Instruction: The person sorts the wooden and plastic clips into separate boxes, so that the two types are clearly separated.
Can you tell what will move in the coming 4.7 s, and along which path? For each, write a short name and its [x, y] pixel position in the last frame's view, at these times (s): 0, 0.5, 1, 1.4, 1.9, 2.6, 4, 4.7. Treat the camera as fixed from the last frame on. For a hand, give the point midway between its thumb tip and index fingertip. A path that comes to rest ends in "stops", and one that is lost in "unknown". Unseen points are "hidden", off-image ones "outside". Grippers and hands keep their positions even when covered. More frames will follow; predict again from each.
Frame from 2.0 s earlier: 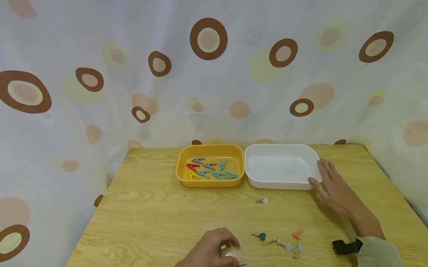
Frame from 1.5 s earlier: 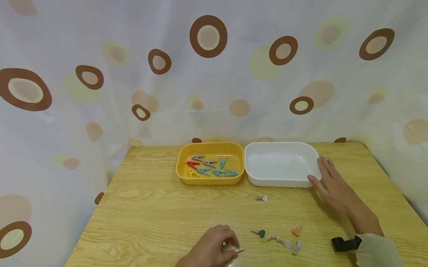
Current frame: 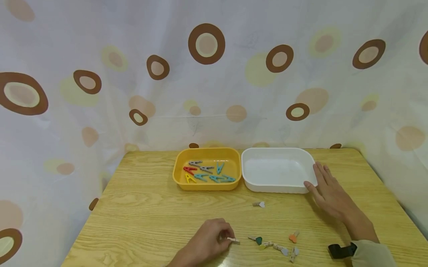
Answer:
wooden clip with pink heart: [233, 240] [236, 219] [240, 198] [248, 180] [255, 168] [260, 163] hidden [258, 175]
left hand: [237, 236] [239, 216] [244, 196] [249, 180] [257, 167] [262, 162] [264, 171] [261, 193]

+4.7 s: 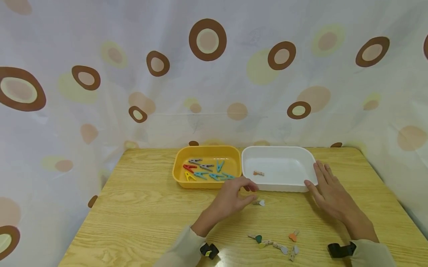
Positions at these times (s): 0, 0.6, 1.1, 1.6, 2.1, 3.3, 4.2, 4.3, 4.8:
wooden clip with green heart: [256, 238] [256, 238] [256, 238] [256, 238] [255, 237] [258, 210] [267, 173] [266, 170] [265, 162]
left hand: [261, 192] [256, 213] [255, 223] [255, 232] [255, 231] [258, 207] [266, 171] [266, 168] [264, 161]

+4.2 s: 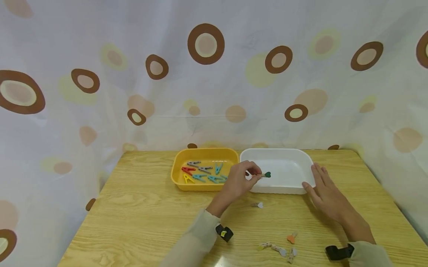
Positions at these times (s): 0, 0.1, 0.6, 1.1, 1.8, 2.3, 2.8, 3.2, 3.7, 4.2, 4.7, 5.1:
wooden clip with green heart: [265, 175] [264, 172] [263, 164] [261, 161] [261, 167] [260, 172] stops
left hand: [264, 173] [264, 170] [262, 163] [262, 161] [261, 160] [261, 161] [262, 168] [265, 182] [262, 194] [260, 201] stops

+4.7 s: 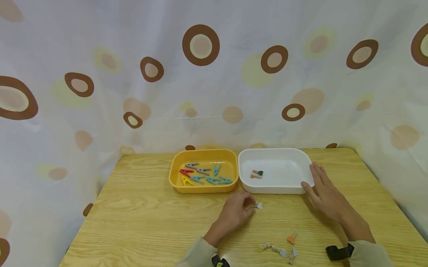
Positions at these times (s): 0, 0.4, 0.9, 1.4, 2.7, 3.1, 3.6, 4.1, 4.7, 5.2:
wooden clip with white heart: [257, 206] [258, 207] [260, 209] [263, 207] [260, 166] [261, 163] [261, 160] [261, 159] [256, 169] [256, 169]
left hand: [258, 203] [257, 205] [258, 205] [261, 203] [259, 165] [260, 162] [260, 159] [260, 158] [259, 159] [261, 166]

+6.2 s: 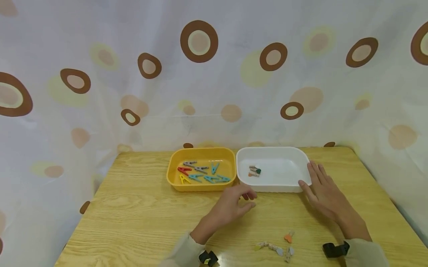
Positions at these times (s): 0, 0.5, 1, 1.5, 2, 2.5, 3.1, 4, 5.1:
wooden clip with yellow heart: [262, 245] [262, 245] [262, 245] [262, 243] [260, 239] [255, 219] [252, 186] [257, 164] [266, 170]
left hand: [259, 199] [264, 221] [266, 238] [261, 237] [259, 233] [256, 216] [253, 184] [258, 163] [266, 168]

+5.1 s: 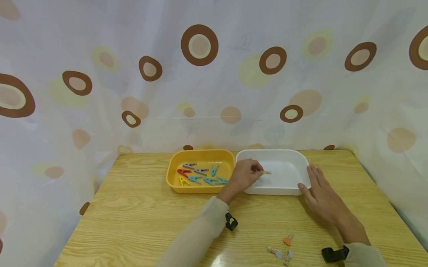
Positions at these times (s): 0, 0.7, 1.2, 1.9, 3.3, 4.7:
wooden clip with yellow heart: [265, 172] [263, 175] [258, 183] stops
left hand: [266, 170] [263, 173] [263, 173] [267, 185] [277, 236] [277, 243]

